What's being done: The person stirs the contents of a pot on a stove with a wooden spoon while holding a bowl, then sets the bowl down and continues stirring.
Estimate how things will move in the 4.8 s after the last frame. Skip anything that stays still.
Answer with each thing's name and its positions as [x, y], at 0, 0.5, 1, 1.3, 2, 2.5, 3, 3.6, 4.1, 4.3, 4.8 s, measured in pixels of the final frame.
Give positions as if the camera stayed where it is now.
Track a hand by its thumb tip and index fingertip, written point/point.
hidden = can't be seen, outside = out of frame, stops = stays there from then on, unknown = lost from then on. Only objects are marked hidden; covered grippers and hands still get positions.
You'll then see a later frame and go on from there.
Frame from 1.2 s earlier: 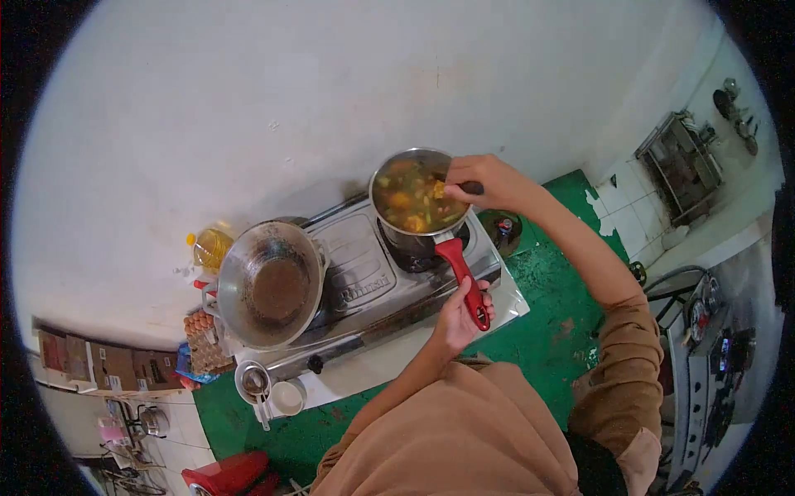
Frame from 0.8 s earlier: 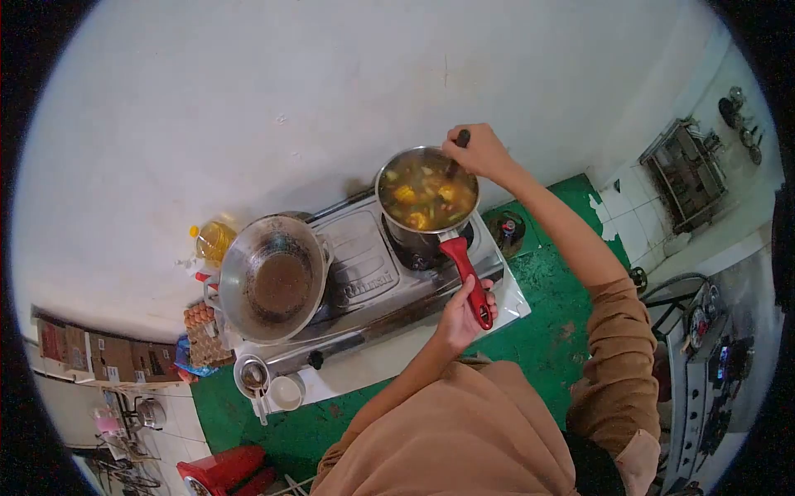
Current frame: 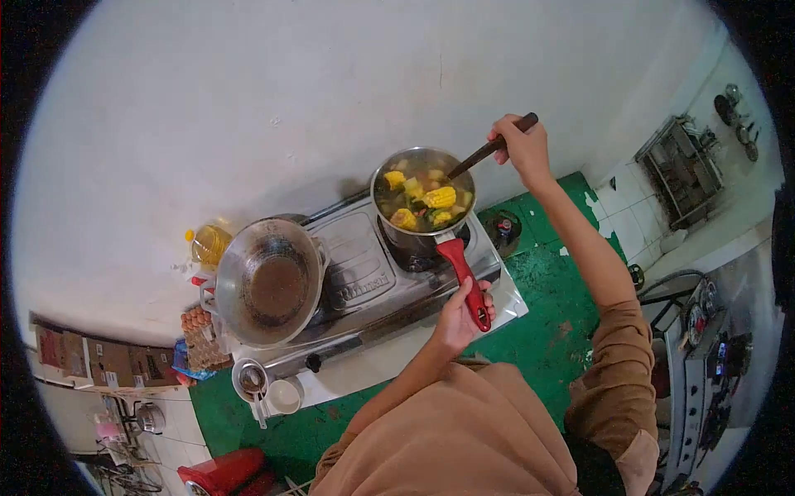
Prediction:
metal spatula with dark wooden handle: [478, 155] [462, 219] [499, 233] [487, 239] [469, 224] [469, 177] [475, 173] [468, 220] [467, 219] [475, 190] [475, 191]
right hand: [497, 125]/[495, 137] [485, 257]/[486, 250] [542, 286]/[544, 275] [518, 268]/[521, 260] [472, 235]/[470, 227] [482, 157]/[481, 169] [494, 186]/[495, 180] [499, 266]/[490, 256] [515, 271]/[501, 265] [518, 243]/[509, 233] [488, 214]/[486, 209]

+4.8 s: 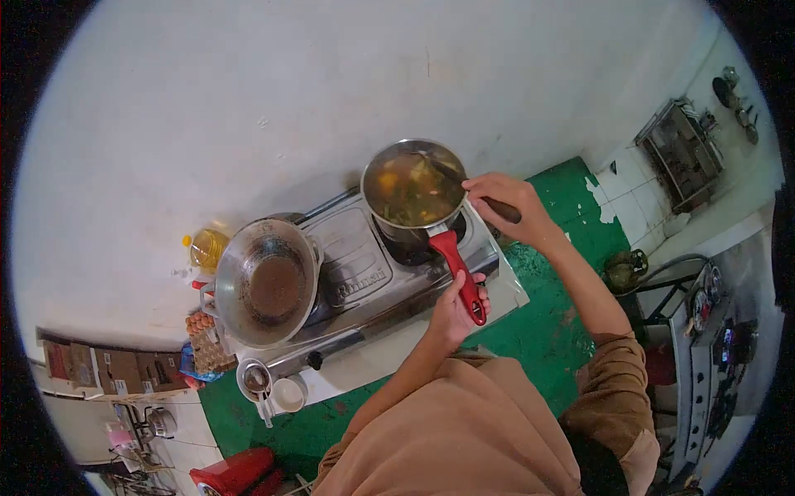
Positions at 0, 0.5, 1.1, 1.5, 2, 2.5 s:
metal spatula with dark wooden handle: [462, 182] [486, 190] [483, 229] [484, 222] [475, 203] [362, 285]
left hand: [459, 271]/[480, 279] [455, 273]/[481, 275] [411, 293]/[430, 291] [386, 301]/[404, 297] [366, 327]/[383, 320] [321, 367]/[338, 361]
right hand: [477, 206]/[475, 200] [516, 217]/[515, 211] [517, 291]/[514, 285] [517, 284]/[519, 276] [557, 270]/[544, 259] [386, 333]/[380, 323]

